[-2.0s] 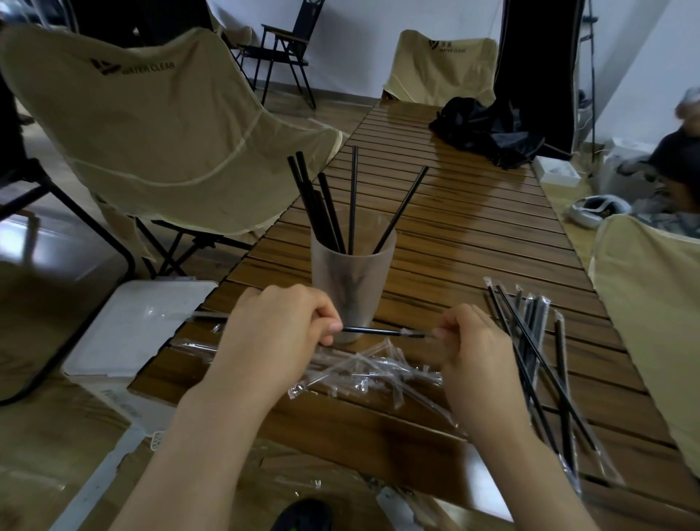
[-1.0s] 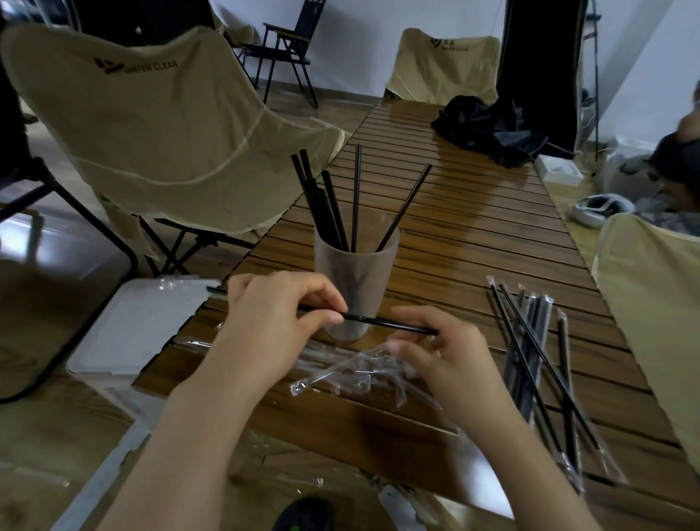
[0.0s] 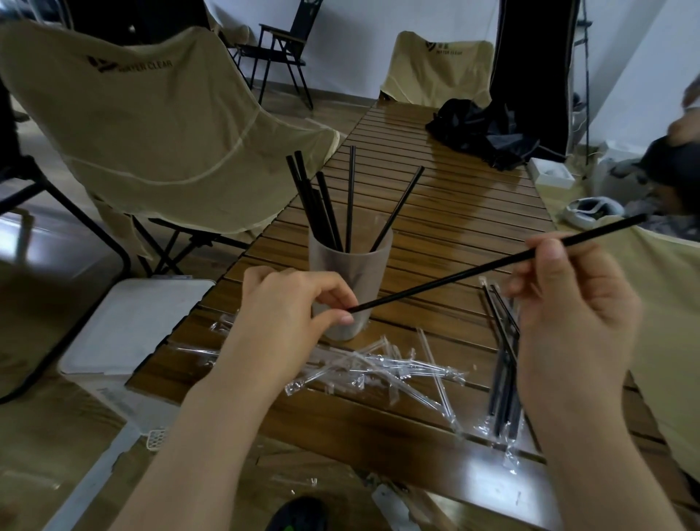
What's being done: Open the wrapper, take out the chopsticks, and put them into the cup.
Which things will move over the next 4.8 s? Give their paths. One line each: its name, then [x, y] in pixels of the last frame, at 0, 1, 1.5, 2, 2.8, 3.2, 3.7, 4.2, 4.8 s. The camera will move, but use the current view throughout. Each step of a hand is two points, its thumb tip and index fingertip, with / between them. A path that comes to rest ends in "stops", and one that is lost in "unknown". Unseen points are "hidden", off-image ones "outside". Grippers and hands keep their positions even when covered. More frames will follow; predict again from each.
black chopstick: [507, 345] [502, 366] [500, 372] [477, 364] [444, 352] [452, 345] [437, 338] [360, 332] [380, 344]
clear plastic wrapper: [507, 345] [502, 366] [500, 372] [477, 364] [444, 352] [452, 345] [437, 338] [370, 329] [380, 344]
left hand: [358, 310]/[357, 301] [376, 330]/[384, 322] [414, 359]/[421, 350] [448, 372]/[458, 356] [464, 354]/[464, 346] [463, 340]/[462, 341] [434, 326]/[435, 329] [373, 320]/[370, 323] [381, 331]/[388, 332]
right hand: [546, 245]/[531, 241] [454, 309]/[451, 268] [494, 370]/[491, 353] [482, 365]/[495, 363] [461, 359]/[454, 347] [475, 346]/[469, 352] [460, 332]/[447, 334] [439, 353]/[436, 352] [401, 347]/[387, 344]

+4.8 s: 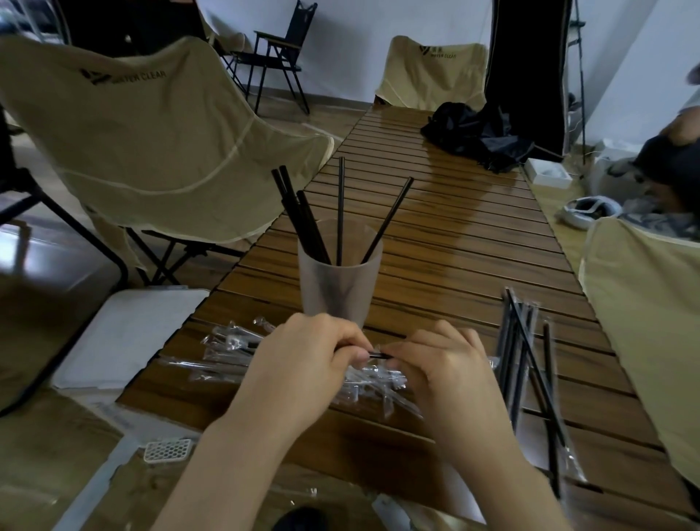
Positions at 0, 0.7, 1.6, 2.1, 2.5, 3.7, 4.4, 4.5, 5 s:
black chopstick: [374, 355] [364, 351] [376, 356] [331, 338] [254, 340] [452, 287] [473, 261] [478, 257] [330, 257]
clear plastic wrapper: [374, 355] [368, 352] [383, 357] [333, 338] [436, 391] hidden hidden hidden hidden
left hand: [373, 343]/[381, 344] [375, 338]/[383, 334] [392, 348]/[396, 339] [354, 339]/[367, 330] [279, 341]/[289, 337] [337, 336]/[358, 317] [351, 321]/[339, 318] [341, 304]/[332, 311] [333, 297]/[327, 307]
right hand: [394, 359]/[380, 355] [394, 354]/[385, 361] [404, 341]/[397, 346] [427, 341]/[421, 341] [424, 353]/[412, 351] [449, 287]/[423, 285] [501, 256]/[480, 237] [474, 256]/[455, 238] [371, 280]/[391, 222]

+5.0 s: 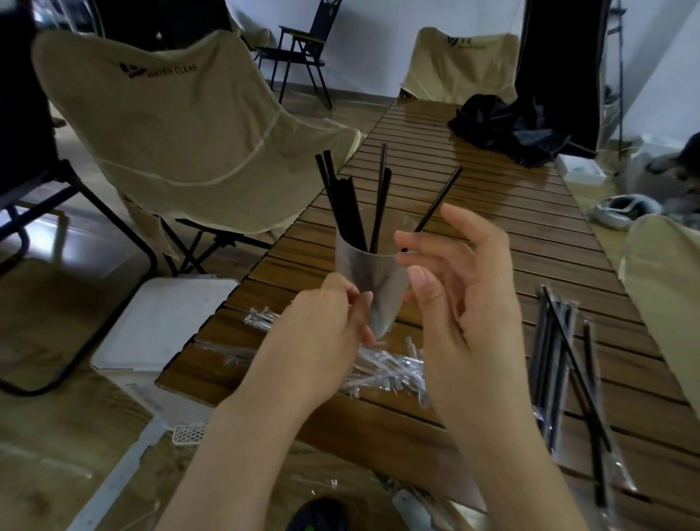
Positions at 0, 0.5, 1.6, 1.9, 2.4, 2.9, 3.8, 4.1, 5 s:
black chopstick: hidden hidden [563, 344] [504, 308] [460, 283] [422, 291] [423, 288] [425, 302] [413, 347]
clear plastic wrapper: hidden hidden [563, 344] [504, 308] [460, 283] [422, 291] [423, 288] [425, 302] [413, 347]
left hand: [370, 287]/[363, 297] [410, 288]/[439, 315] [436, 295]/[448, 326] [450, 312]/[458, 345] [475, 315]/[479, 303] [463, 306]/[464, 300] [460, 308]/[470, 303] [452, 305]/[431, 270] [433, 330]/[427, 333]
right hand: [417, 268]/[440, 208] [516, 373]/[525, 345] [566, 344]/[582, 338] [501, 314]/[500, 303] [478, 316]/[474, 324] [469, 318]/[474, 328] [458, 313]/[456, 321] [468, 325]/[467, 334] [442, 343]/[438, 344]

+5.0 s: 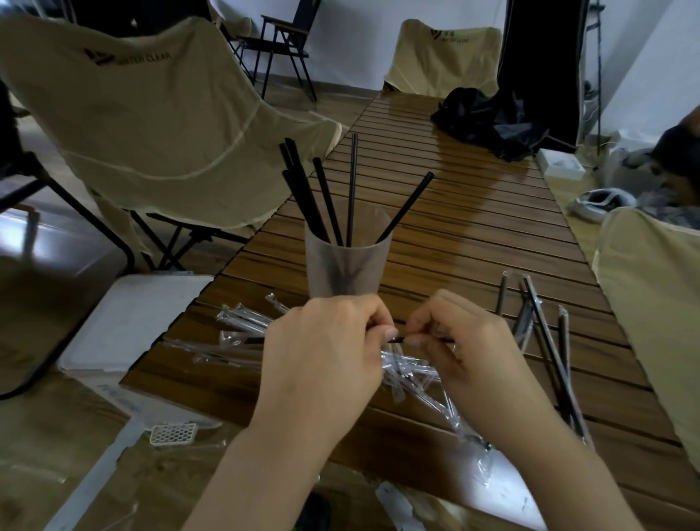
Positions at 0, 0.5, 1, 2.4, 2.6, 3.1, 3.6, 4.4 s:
black chopstick: [383, 340] [381, 347] [360, 337] [371, 348] [371, 345] [359, 337] [373, 350] [364, 345]
left hand: [402, 323]/[397, 327] [385, 324]/[386, 335] [360, 324]/[354, 350] [365, 340]/[357, 359] [375, 343]/[369, 365] [362, 328]/[363, 349] [370, 337]/[372, 360] [361, 337]/[364, 362]
right hand: [413, 336]/[408, 338] [415, 340]/[400, 341] [438, 363]/[427, 359] [435, 353]/[432, 371] [418, 355]/[410, 361] [445, 352]/[440, 367] [420, 350]/[419, 372] [430, 351]/[422, 359]

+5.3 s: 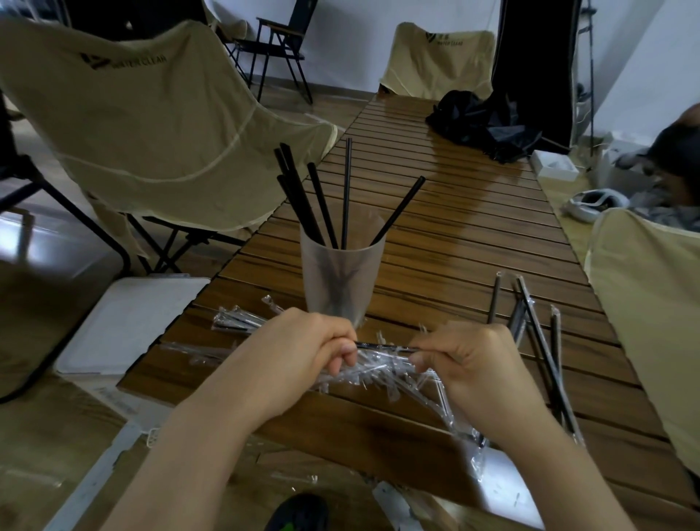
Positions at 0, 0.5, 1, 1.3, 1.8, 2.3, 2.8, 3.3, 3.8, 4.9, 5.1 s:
black chopstick: [359, 345] [345, 327] [352, 321] [356, 310] [378, 294] [388, 304] [390, 304] [383, 306] [413, 296] [453, 270] [479, 261]
clear plastic wrapper: [366, 346] [353, 327] [356, 323] [356, 312] [361, 300] [372, 309] [375, 310] [366, 310] [352, 308] [303, 334] [350, 350]
left hand: [354, 338]/[360, 361] [339, 323]/[346, 346] [346, 316]/[354, 340] [330, 305]/[335, 333] [342, 296]/[349, 324] [362, 307]/[365, 334] [364, 307]/[365, 334] [354, 309]/[362, 331] [336, 310]/[345, 326] [347, 334]/[363, 309] [376, 376]/[388, 307]
right hand: [413, 350]/[418, 371] [417, 340]/[410, 327] [438, 327]/[436, 339] [473, 309]/[467, 319] [471, 282]/[454, 280] [458, 284]/[441, 281] [478, 275]/[450, 270] [485, 277]/[450, 267] [537, 254]/[497, 259] [458, 256]/[439, 271] [483, 247]/[462, 265]

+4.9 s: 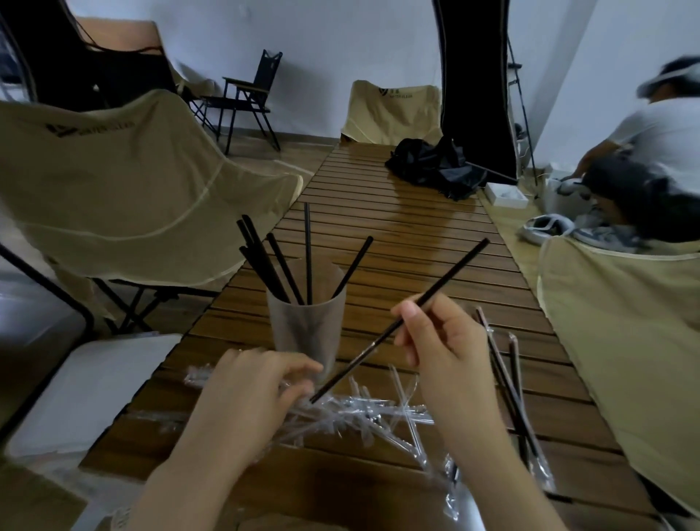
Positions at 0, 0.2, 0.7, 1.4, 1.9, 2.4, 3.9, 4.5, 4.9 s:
black chopstick: [399, 321] [419, 313] [461, 284] [308, 293] hidden hidden hidden hidden hidden
black chopstick in clear wrapper: hidden hidden hidden hidden [467, 379] [467, 390] [468, 284] [351, 346] [322, 378]
clear plastic wrapper: [273, 389] [319, 400] [347, 376] hidden hidden hidden hidden hidden hidden
left hand: [317, 383]/[331, 357] [347, 424]/[354, 354] [342, 389]/[349, 381] [340, 376]/[332, 376] [343, 384]/[344, 371] [348, 391]/[354, 377] [405, 365]/[400, 321] [351, 343]/[359, 346] [307, 372]/[311, 389]
right hand: [407, 304]/[392, 319] [427, 295]/[411, 312] [457, 278]/[436, 293] [347, 293]/[358, 235] [469, 386]/[473, 375] [462, 390]/[483, 384] [420, 322]/[420, 316] [410, 342]/[440, 276] [389, 382]/[388, 393]

